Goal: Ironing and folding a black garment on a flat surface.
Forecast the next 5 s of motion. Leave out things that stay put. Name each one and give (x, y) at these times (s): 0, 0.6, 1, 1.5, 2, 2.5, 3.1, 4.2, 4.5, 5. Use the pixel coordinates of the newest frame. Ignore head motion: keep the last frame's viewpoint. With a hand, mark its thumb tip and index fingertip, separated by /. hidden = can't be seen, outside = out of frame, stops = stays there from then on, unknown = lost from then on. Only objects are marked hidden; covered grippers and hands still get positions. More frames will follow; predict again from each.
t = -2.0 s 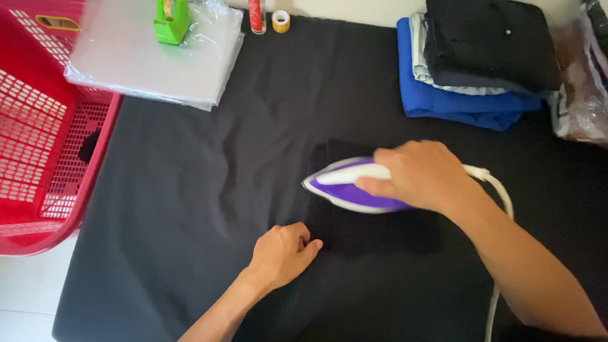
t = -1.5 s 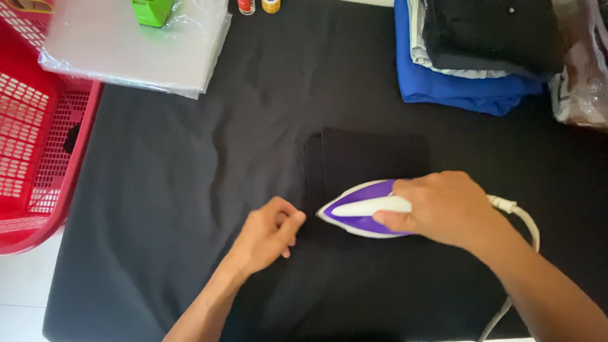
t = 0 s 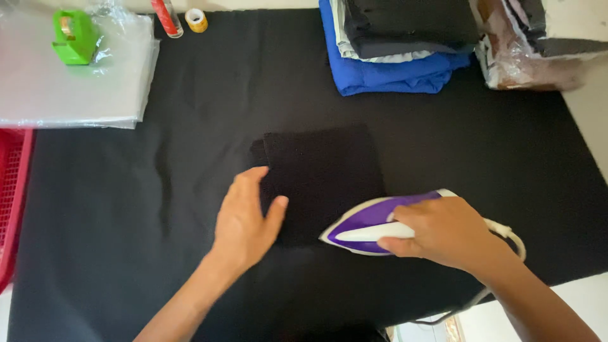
purple and white iron: (397, 225) (409, 218) (419, 202) (389, 164) (408, 235) (397, 183) (393, 200) (323, 125) (354, 200) (480, 149)
left hand: (281, 199)/(262, 169) (308, 209)/(292, 169) (321, 205)/(304, 159) (328, 194)/(313, 151) (330, 193)/(313, 150) (328, 192)/(313, 149) (260, 162)/(245, 131) (234, 176)/(218, 152) (246, 181)/(216, 152) (254, 181)/(223, 151)
right hand: (383, 245)/(398, 223) (399, 237)/(415, 221) (454, 181)/(441, 201) (408, 130)/(399, 153) (422, 204)/(415, 233) (412, 145)/(405, 169) (399, 227)/(405, 205) (309, 136)/(338, 120) (355, 234)/(368, 212) (477, 169)/(487, 161)

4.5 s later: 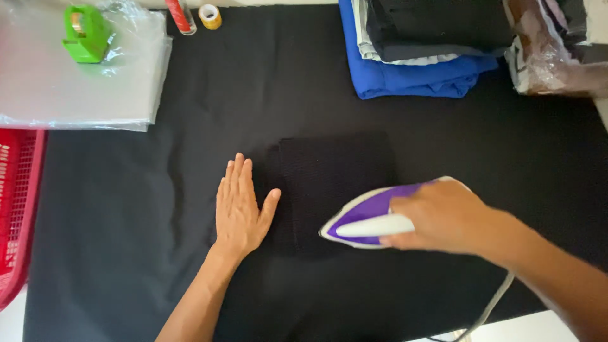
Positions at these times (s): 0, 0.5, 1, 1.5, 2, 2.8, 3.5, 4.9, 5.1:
purple and white iron: (397, 217) (526, 166) (574, 153) (577, 148) (577, 148) (577, 148) (562, 145) (398, 175) (406, 176)
folded black knit garment: (334, 193) (334, 193) (342, 193) (348, 186) (330, 184) (365, 185) (369, 202) stops
left hand: (273, 190)/(245, 160) (282, 190)/(253, 160) (435, 234)/(420, 201) (399, 200)/(377, 185) (348, 160)/(328, 159) (313, 149)/(322, 146) (317, 198)/(290, 168) (335, 230)/(295, 191) (335, 230)/(295, 191)
right hand: (387, 248)/(399, 225) (513, 184)/(523, 176) (539, 168)/(556, 167) (422, 196)/(424, 187) (360, 204)/(351, 196) (435, 176)/(416, 170) (530, 169)/(585, 166) (378, 181)/(409, 162) (385, 182)/(417, 164)

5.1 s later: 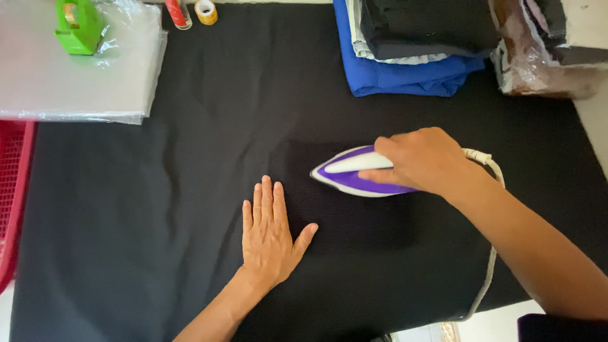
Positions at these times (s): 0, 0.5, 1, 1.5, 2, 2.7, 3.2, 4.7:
purple and white iron: (382, 170) (405, 170) (413, 174) (383, 167) (352, 166) (339, 166) (338, 167) (350, 176)
left hand: (314, 225)/(274, 185) (315, 225)/(275, 186) (315, 225)/(274, 186) (311, 225)/(264, 189) stops
right hand: (363, 177)/(394, 159) (391, 172)/(420, 158) (399, 177)/(426, 164) (370, 176)/(399, 157) (338, 178)/(368, 159) (326, 176)/(353, 155) (325, 179)/(354, 158) (338, 175)/(362, 155)

